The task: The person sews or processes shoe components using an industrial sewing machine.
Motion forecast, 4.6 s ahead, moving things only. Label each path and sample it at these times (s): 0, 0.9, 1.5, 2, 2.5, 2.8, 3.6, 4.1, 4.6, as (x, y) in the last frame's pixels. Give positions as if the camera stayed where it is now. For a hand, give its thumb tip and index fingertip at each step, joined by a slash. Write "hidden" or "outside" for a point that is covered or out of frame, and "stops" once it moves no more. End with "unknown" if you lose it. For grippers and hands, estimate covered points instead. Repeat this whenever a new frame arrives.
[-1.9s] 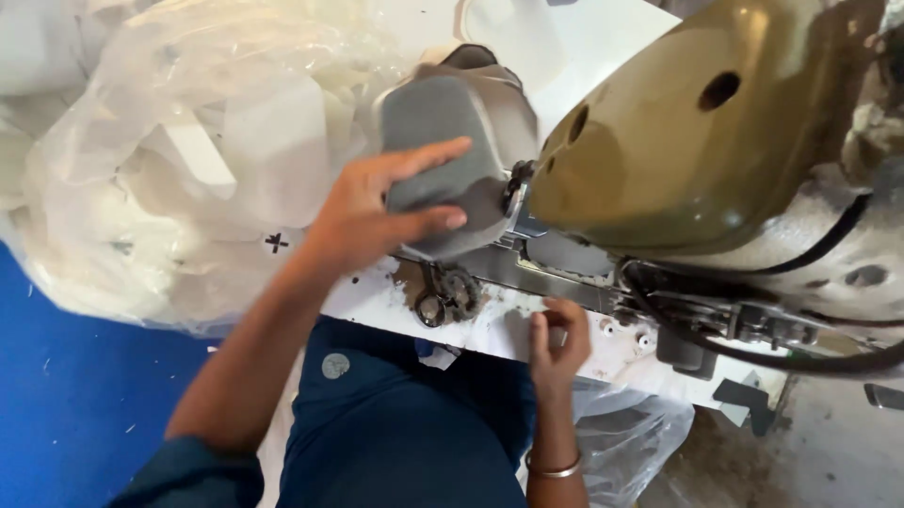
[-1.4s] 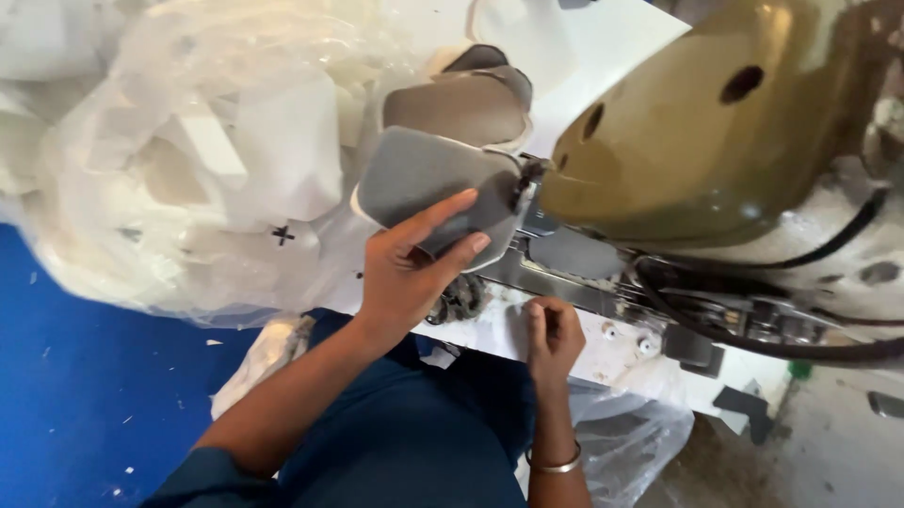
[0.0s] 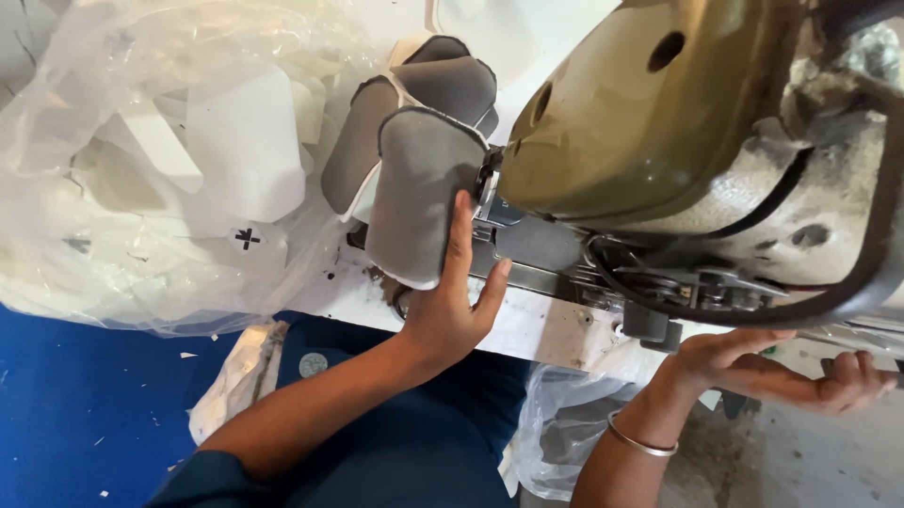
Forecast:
grey shoe tongue with white backing: (421, 195) (426, 157) (446, 156) stops
grey fabric tongue piece: (540, 243) (555, 230) (491, 358) (471, 374) (446, 396) (417, 358) (392, 355) (395, 355) (420, 283)
white foam tongue piece: (246, 138) (246, 138) (244, 160) (222, 234) (400, 316) (424, 329) (395, 333) (400, 332) (420, 268)
left hand: (503, 268)/(457, 198) (415, 225)/(418, 201) (280, 218)/(193, 154) (222, 275)/(217, 247) (372, 336)/(388, 296) (411, 361)/(410, 317) (375, 348)/(388, 316) (378, 368)/(326, 294) (448, 324)/(451, 291)
right hand: (785, 325)/(842, 350) (551, 232)/(596, 205) (516, 357)/(528, 337) (516, 431)/(532, 400) (480, 373)/(489, 360) (451, 354)/(464, 338) (454, 371)/(472, 343) (456, 375)/(465, 343) (491, 318)/(511, 294)

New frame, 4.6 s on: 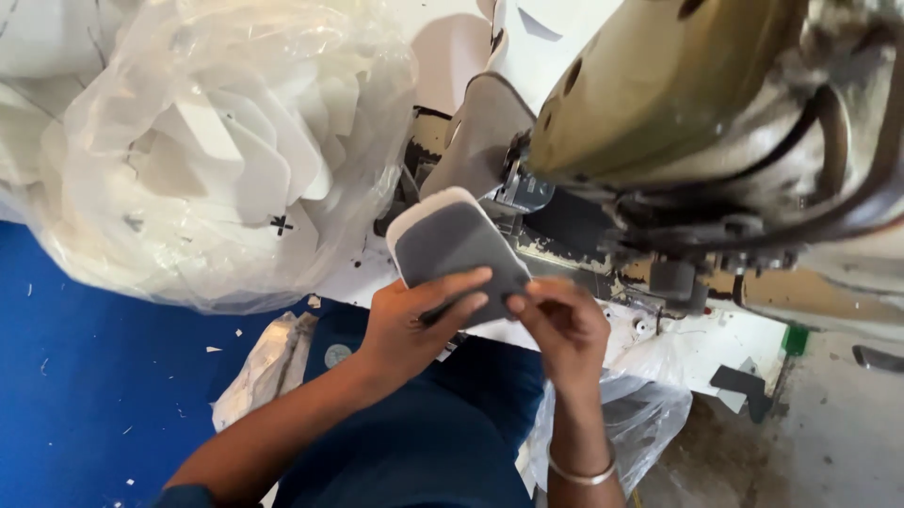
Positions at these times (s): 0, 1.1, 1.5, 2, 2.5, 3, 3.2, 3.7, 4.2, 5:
grey fabric tongue piece: (458, 262) (471, 140) (445, 142) (436, 168) (442, 149) (447, 170) (455, 185) (471, 161) (481, 146) (481, 146)
white foam tongue piece: (453, 254) (472, 138) (442, 137) (430, 168) (436, 149) (442, 174) (451, 189) (466, 167) (474, 154) (474, 154)
grey fabric tongue piece: hidden hidden hidden hidden hidden hidden hidden hidden (580, 221) (496, 284)
grey fabric tongue piece: hidden hidden hidden hidden hidden hidden hidden hidden (578, 221) (496, 281)
left hand: (480, 307)/(485, 274) (464, 194)/(501, 136) (470, 203)/(469, 125) (468, 222)/(466, 175) (486, 194)/(473, 139) (490, 222)/(469, 169) (503, 247)/(479, 187) (527, 244)/(500, 177) (556, 437)/(578, 355) (493, 333)/(494, 317)
right hand: (520, 307)/(541, 284) (796, 386)/(846, 389) (526, 296)/(536, 292) (533, 294)/(538, 291) (528, 295)/(537, 292) (560, 304)/(585, 290) (815, 372)/(877, 381) (777, 327)/(840, 357) (593, 208)/(622, 197) (489, 349)/(503, 322)

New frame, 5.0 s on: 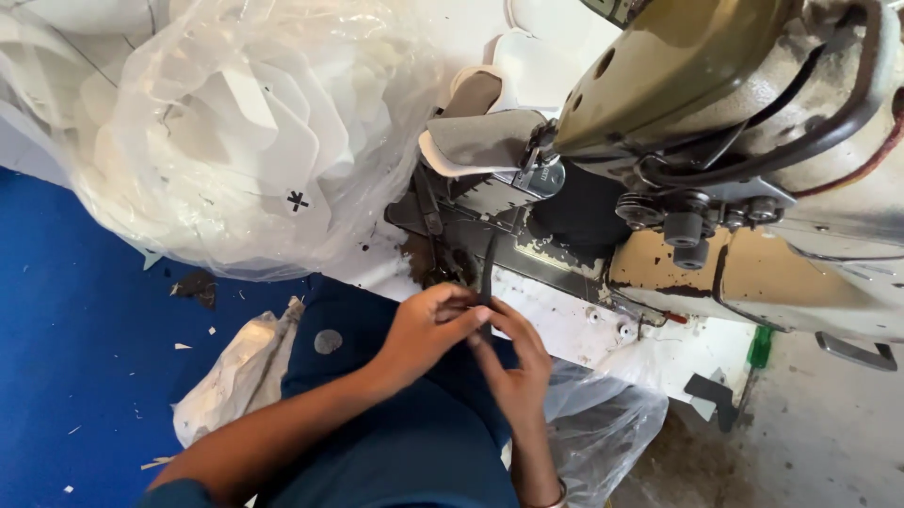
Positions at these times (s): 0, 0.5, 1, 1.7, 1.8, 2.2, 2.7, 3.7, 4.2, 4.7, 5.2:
grey fabric tongue piece: (487, 275) (465, 277) (522, 275) (503, 300) (511, 305) (496, 324) (515, 351) (425, 309) (424, 313) (414, 335) (431, 337)
white foam tongue piece: (268, 155) (268, 155) (268, 155) (268, 155) (268, 155) (232, 138) (316, 237) (419, 301) (418, 306) (412, 325) (429, 323)
grey fabric tongue piece: (486, 275) (461, 278) (465, 286) (575, 230) stops
left hand: (484, 318)/(483, 307) (465, 321)/(462, 320) (442, 292)/(442, 296) (405, 254)/(388, 228) (329, 167)/(263, 149) (232, 156)/(208, 148) (288, 252)/(300, 258) (414, 292)/(419, 272) (399, 296)/(413, 271) (412, 335)/(412, 300) (433, 384)/(447, 340)
right hand: (477, 336)/(492, 311) (474, 331)/(475, 318) (561, 277)/(561, 278) (498, 307)/(512, 283) (507, 309)/(521, 291) (501, 324)/(505, 309) (529, 336)/(521, 325) (451, 342)/(449, 344) (460, 345)/(472, 350) (458, 367)/(463, 346) (472, 375)/(481, 358)

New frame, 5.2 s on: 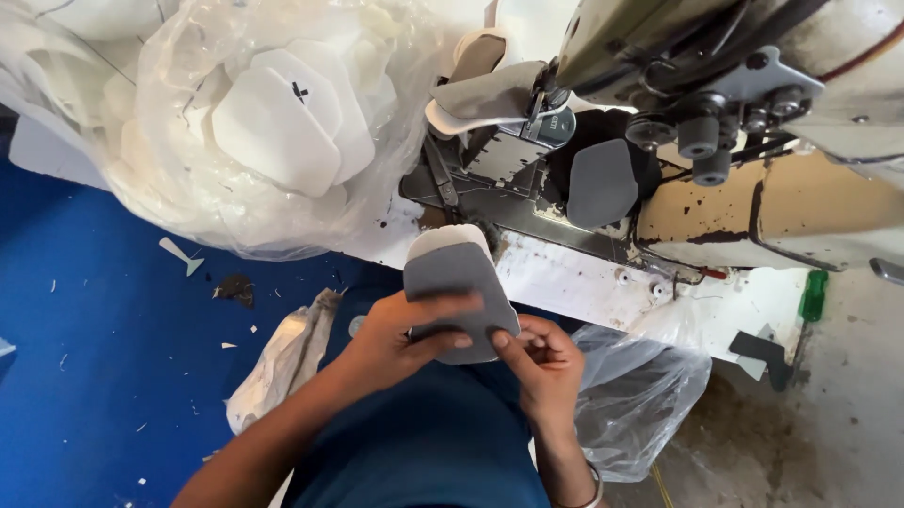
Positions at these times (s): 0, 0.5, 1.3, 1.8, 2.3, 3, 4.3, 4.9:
grey fabric tongue piece: (487, 93) (487, 93) (487, 93) (487, 93) (487, 93) (487, 93) (493, 26) (468, 44)
grey fabric tongue piece: (458, 301) (482, 159) (499, 74) (482, 77) (477, 104) (465, 103) (495, 119) (495, 119)
white foam tongue piece: (455, 291) (474, 155) (496, 77) (479, 84) (472, 110) (459, 108) (492, 126) (492, 126)
grey fabric tongue piece: (602, 183) (602, 183) (602, 183) (602, 183) (602, 183) (602, 183) hidden (606, 242)
left hand: (464, 344)/(474, 298) (499, 194)/(500, 143) (487, 144)/(518, 90) (487, 142)/(498, 82) (504, 171)/(501, 126) (505, 166)/(493, 126) (487, 151)/(487, 111) (332, 202)/(276, 147)
right hand: (502, 338)/(509, 320) (528, 202)/(537, 183) (760, 277)/(801, 291) (562, 259)/(571, 255) (547, 263)/(553, 264) (536, 260)/(542, 260) (607, 239)/(637, 226) (614, 259)/(619, 251)

